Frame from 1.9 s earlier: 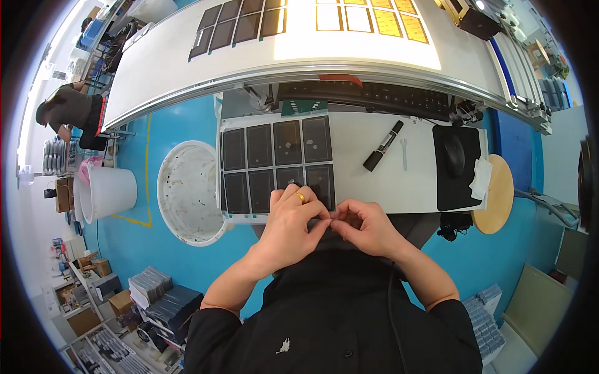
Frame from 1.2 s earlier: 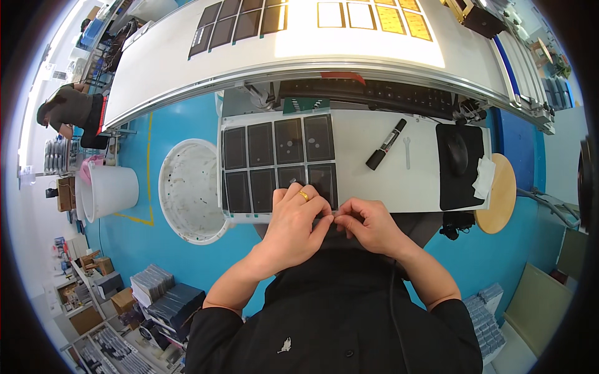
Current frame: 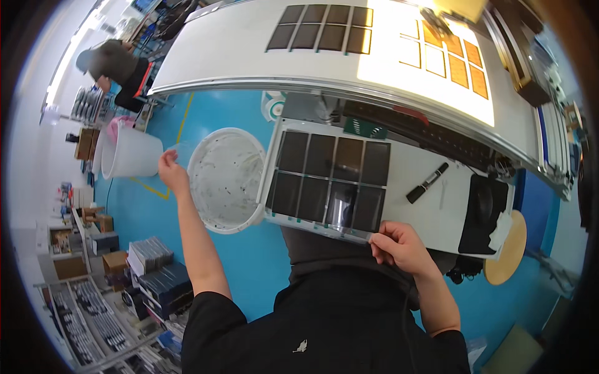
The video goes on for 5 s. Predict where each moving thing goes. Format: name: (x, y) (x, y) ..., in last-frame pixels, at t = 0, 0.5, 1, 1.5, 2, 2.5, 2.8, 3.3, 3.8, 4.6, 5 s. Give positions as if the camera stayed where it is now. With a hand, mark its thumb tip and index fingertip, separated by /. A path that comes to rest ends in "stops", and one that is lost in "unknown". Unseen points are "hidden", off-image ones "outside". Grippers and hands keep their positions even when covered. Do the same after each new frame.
black eight-panel sheet: (329, 181) (334, 182) (297, 175) hidden (233, 25) (235, 24) (264, 23) stops
clear protective film: (201, 161) (228, 176) hidden hidden hidden hidden hidden hidden hidden hidden hidden
left hand: (174, 157)/(177, 155) (243, 197)/(246, 199) (227, 201)/(237, 190) (116, 48)/(127, 30) (198, 53)/(202, 44) (199, 50)/(202, 44) (197, 53)/(189, 53) (327, 199)/(336, 170) (345, 244)/(373, 216) (341, 241)/(367, 210) (336, 236)/(354, 213)
right hand: (376, 238)/(377, 246) (384, 238)/(380, 248) (378, 279)/(369, 279) outside outside outside (438, 373)/(427, 362) (448, 253)/(446, 245) (450, 249)/(447, 239) (501, 272)/(491, 268) (515, 269)/(517, 271)

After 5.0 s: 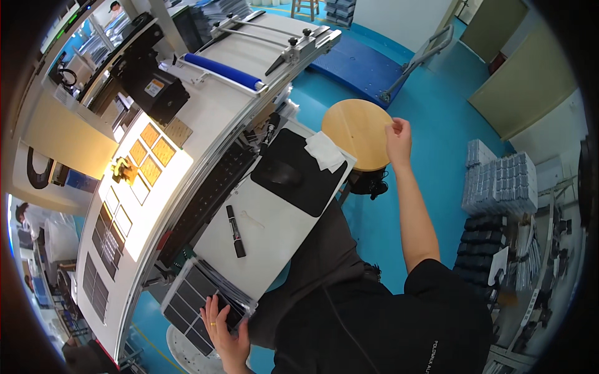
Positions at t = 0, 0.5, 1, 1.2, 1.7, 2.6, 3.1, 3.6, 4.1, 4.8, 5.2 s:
clear protective film: hidden hidden hidden hidden (194, 316) (189, 322) (188, 321) (190, 319) (193, 317) (187, 326) (196, 359)
left hand: (247, 323)/(231, 307) (246, 325)/(232, 315) (248, 321)/(231, 317) (255, 310)/(236, 307) (258, 309)/(246, 308) (243, 314)/(238, 316) (240, 315)/(236, 316) (243, 309)/(240, 309) (250, 305)/(244, 308) (165, 331)/(166, 335) (174, 372)/(173, 370)
right hand: (389, 125)/(394, 122) (248, 314)/(237, 305) (245, 317)/(242, 317) (250, 305)/(251, 306) (260, 301)/(265, 300) (254, 309)/(251, 309) (256, 310)/(252, 309) (262, 316)/(263, 309) (262, 306)/(272, 304) (262, 301)/(271, 302) (258, 304)/(268, 306)

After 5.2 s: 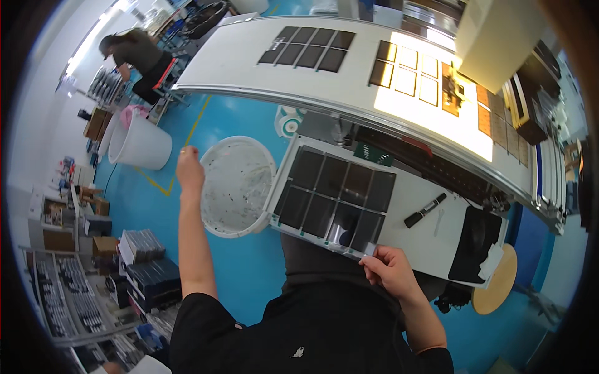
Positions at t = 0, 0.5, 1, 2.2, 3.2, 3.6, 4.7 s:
black eight-panel sheet: (335, 201) (331, 199) (302, 197) (234, 55) (250, 43) stops
left hand: (196, 156)/(198, 153) (261, 206)/(267, 216) (252, 205)/(266, 196) (239, 77)/(208, 75) (248, 73)/(218, 61) (352, 263)/(371, 244) (357, 260)/(355, 258)
right hand: (367, 259)/(366, 267) (380, 251)/(376, 261) (381, 260)/(376, 265) (449, 229)/(444, 235) (444, 232)/(440, 236) (416, 238)/(415, 238) (363, 259)/(362, 253)

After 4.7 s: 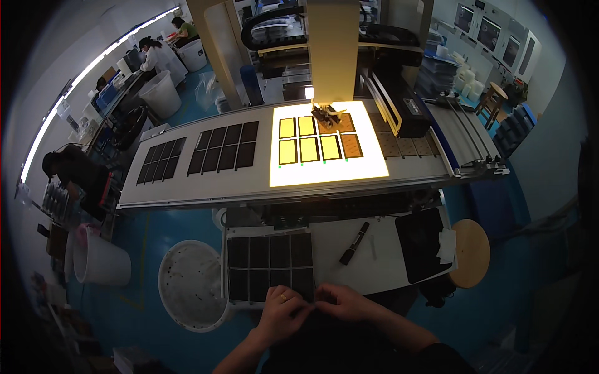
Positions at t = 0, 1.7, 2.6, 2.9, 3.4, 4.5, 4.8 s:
black eight-panel sheet: (271, 268) (273, 269) (272, 268) (269, 270) (273, 276) (254, 258) (255, 257)
clear protective film: (271, 268) (280, 274) (201, 287) (199, 281) hidden hidden hidden
left hand: (312, 308)/(308, 307) (296, 281)/(291, 279) (171, 278)/(172, 277) (209, 284)/(205, 282) (233, 302)/(242, 301) (207, 267)/(213, 252) (208, 268)/(214, 254)
right hand: (318, 305)/(317, 301) (322, 305)/(325, 308) (325, 301)/(326, 309) (326, 297)/(328, 307) (316, 311)/(316, 321) (460, 139)/(464, 137) (452, 192)/(453, 191)

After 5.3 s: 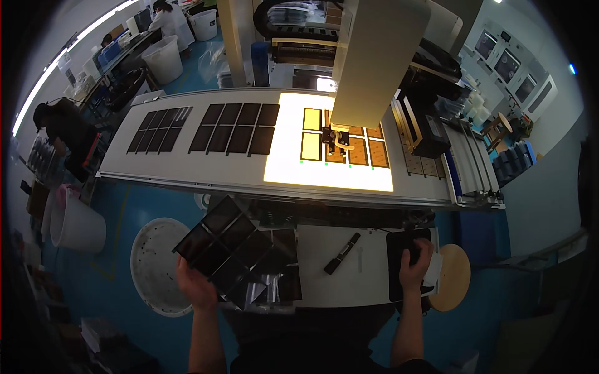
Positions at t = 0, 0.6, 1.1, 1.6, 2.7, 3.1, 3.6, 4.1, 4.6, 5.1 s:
black eight-panel sheet: (229, 252) (240, 249) (139, 230) (92, 230) (136, 229) (136, 231) stops
left hand: (184, 260)/(190, 243) (179, 256)/(188, 241) (103, 264)/(107, 239) (78, 250)/(79, 233) (87, 252)/(88, 231) (91, 252)/(91, 234) stops

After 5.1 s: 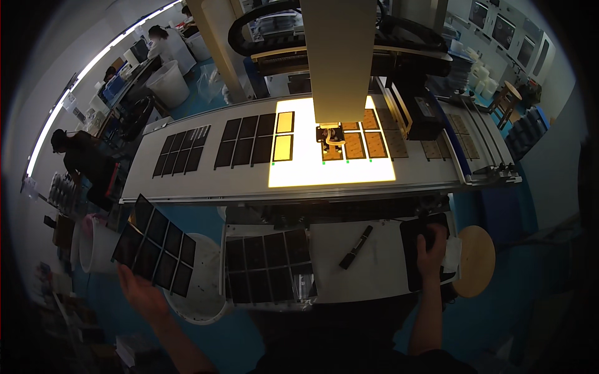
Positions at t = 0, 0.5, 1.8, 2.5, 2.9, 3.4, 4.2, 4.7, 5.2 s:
black eight-panel sheet: (156, 245) (108, 236) (147, 160) (160, 156) stops
sheet with eight brown panels: (448, 140) (448, 140) (448, 140) (448, 140) (448, 140) (448, 140) (448, 140) (472, 134) (508, 122)
left hand: (121, 269)/(122, 253) (87, 237)/(86, 232) (150, 176)/(136, 182) (146, 184)/(138, 179) (188, 226)/(169, 210) (278, 278)/(262, 259) (303, 287)/(292, 268) (302, 286)/(292, 268) (298, 288)/(285, 264)
right hand: (422, 238)/(429, 226) (426, 234)/(433, 225) (438, 237)/(441, 229) (429, 237)/(436, 229) (511, 147)/(514, 142) (493, 148)/(500, 153) (499, 150)/(504, 153) (497, 147)/(500, 151) (532, 116)/(533, 117)

